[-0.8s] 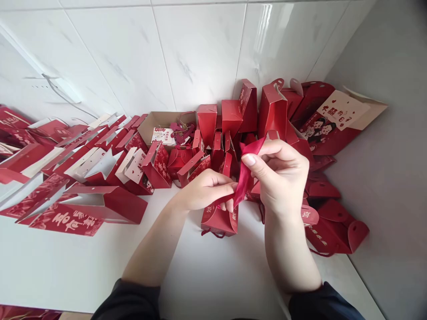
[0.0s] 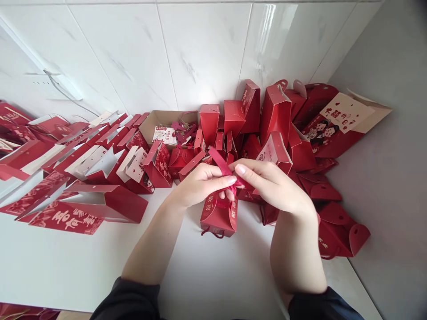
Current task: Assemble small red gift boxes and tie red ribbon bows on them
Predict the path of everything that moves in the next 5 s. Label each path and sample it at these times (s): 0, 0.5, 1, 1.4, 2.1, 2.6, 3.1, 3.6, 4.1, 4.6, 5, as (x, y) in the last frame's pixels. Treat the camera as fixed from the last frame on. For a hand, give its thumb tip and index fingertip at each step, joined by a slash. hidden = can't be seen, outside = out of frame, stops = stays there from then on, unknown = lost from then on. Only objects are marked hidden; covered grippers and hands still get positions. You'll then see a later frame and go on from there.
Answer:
red satin ribbon: (227, 173) (239, 191) (236, 177) (234, 176) (231, 185) (220, 184) (221, 175) (224, 174) (224, 180) (227, 190) (224, 195)
left hand: (239, 179)/(238, 196) (234, 175)/(237, 183) (230, 172)/(229, 188) (231, 169)/(228, 188) (231, 169)/(221, 184) (231, 182)/(232, 183) (227, 188)/(233, 184) (230, 188)/(236, 185) (234, 193)/(236, 189) (227, 185)/(233, 185) (206, 185)/(210, 189)
right hand: (235, 168)/(231, 182) (235, 211)/(255, 213) (240, 182)/(244, 186) (235, 172)/(238, 177) (235, 183)/(234, 187) (229, 195)/(222, 200) (236, 174)/(230, 182) (234, 178)/(225, 185) (232, 190)/(229, 189) (246, 185)/(244, 185) (258, 190)/(256, 189)

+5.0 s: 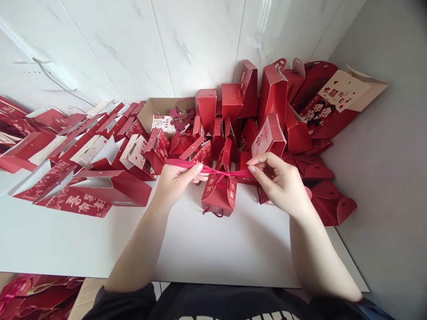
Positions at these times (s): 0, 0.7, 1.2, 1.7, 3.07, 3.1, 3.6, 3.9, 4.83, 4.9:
red satin ribbon: (221, 173) (220, 183) (219, 185) (220, 189) (220, 194) (219, 194) (220, 191) (219, 190) stops
left hand: (204, 165)/(208, 170) (187, 175)/(187, 182) (178, 180)/(179, 187) (183, 190)/(180, 208) (208, 194)/(200, 203) (206, 196)/(200, 204) (211, 185)/(216, 187) (212, 178)/(212, 176) (211, 183)/(207, 188) (210, 183)/(205, 188)
right hand: (252, 168)/(250, 167) (268, 180)/(267, 180) (273, 185)/(271, 183) (259, 200)/(257, 197) (234, 190)/(237, 196) stops

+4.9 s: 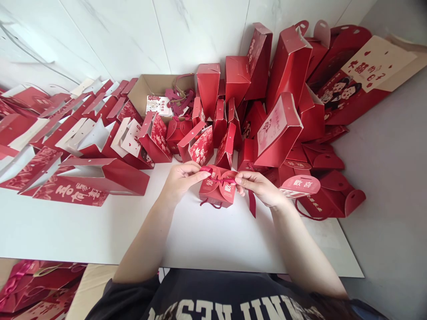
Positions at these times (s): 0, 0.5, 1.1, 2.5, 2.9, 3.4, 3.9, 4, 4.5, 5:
red satin ribbon: (219, 179) (219, 180) (219, 183) (219, 182) (219, 183) (220, 184) (219, 184) (219, 184) stops
left hand: (210, 173)/(205, 179) (210, 176)/(205, 191) (205, 178)/(200, 190) (213, 183)/(211, 185) (207, 185)/(205, 191) (212, 184)/(206, 189) (211, 185)/(205, 189) (211, 186)/(205, 190) (211, 185)/(206, 191) (208, 192)/(199, 199)
right hand: (235, 179)/(240, 190) (233, 179)/(237, 190) (232, 185)/(233, 188) (227, 179)/(227, 183) (230, 180)/(229, 184) (228, 180)/(228, 184) (228, 180)/(228, 185) (228, 180)/(229, 184) (232, 179)/(232, 179) (235, 179)/(235, 179)

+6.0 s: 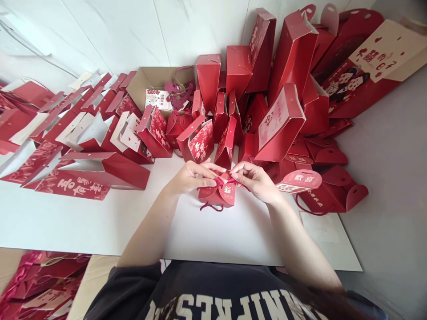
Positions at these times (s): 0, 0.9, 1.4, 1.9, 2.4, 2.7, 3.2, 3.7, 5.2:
red satin ribbon: (222, 181) (224, 180) (225, 180) (221, 177) (218, 177) (219, 176) (216, 180) (215, 182) (222, 196)
left hand: (218, 184)/(220, 184) (223, 178)/(221, 182) (222, 174)/(223, 176) (217, 174)/(218, 173) (217, 175)/(219, 171) (216, 176)/(219, 173) (215, 178)/(217, 176) (217, 180)/(219, 180) (207, 169)/(211, 169)
right hand: (233, 174)/(232, 175) (234, 183)/(236, 181) (236, 187)/(237, 186) (237, 181)/(237, 183) (231, 174)/(232, 183) (224, 177)/(224, 180) (226, 181)/(229, 184) (226, 178)/(223, 182) (236, 205)/(250, 215)

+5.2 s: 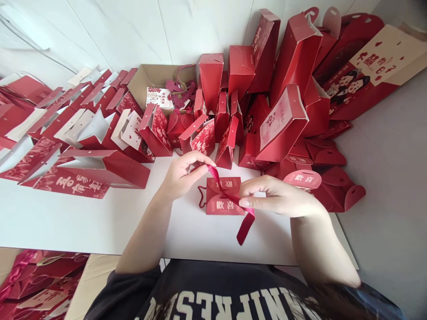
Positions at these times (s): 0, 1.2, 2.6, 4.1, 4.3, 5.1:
small red gift box with cord handle: (223, 196) (224, 192) (223, 184) stops
red satin ribbon: (225, 195) (226, 188) (225, 182) (225, 179) (224, 178) (227, 175)
left hand: (210, 167)/(214, 168) (216, 181)/(210, 192) (213, 183)/(205, 193) (226, 176)/(227, 181) (226, 174)/(225, 181) (223, 176)/(225, 171)
right hand: (240, 204)/(253, 213) (240, 188)/(239, 195) (237, 174)/(242, 181) (238, 174)/(241, 181) (240, 176)/(241, 183) (236, 175)/(231, 174)

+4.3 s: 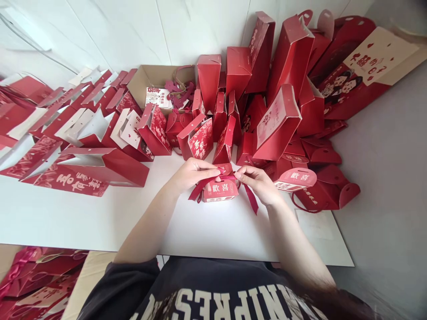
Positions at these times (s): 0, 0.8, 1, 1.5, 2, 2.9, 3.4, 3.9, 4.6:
left hand: (222, 172)/(222, 179) (219, 174)/(222, 169) (219, 173)/(220, 169) (220, 178)/(225, 170) (222, 177)/(224, 174) (222, 173)/(224, 173) (222, 179)/(224, 173) (207, 163)/(200, 174) (210, 170)/(202, 175)
right hand: (236, 174)/(238, 181) (232, 172)/(227, 172) (235, 167)/(231, 167) (221, 176)/(213, 172) (221, 179)/(214, 173) (237, 168)/(229, 171) (221, 173)/(227, 176) (238, 162)/(233, 178) (230, 177)/(232, 177)

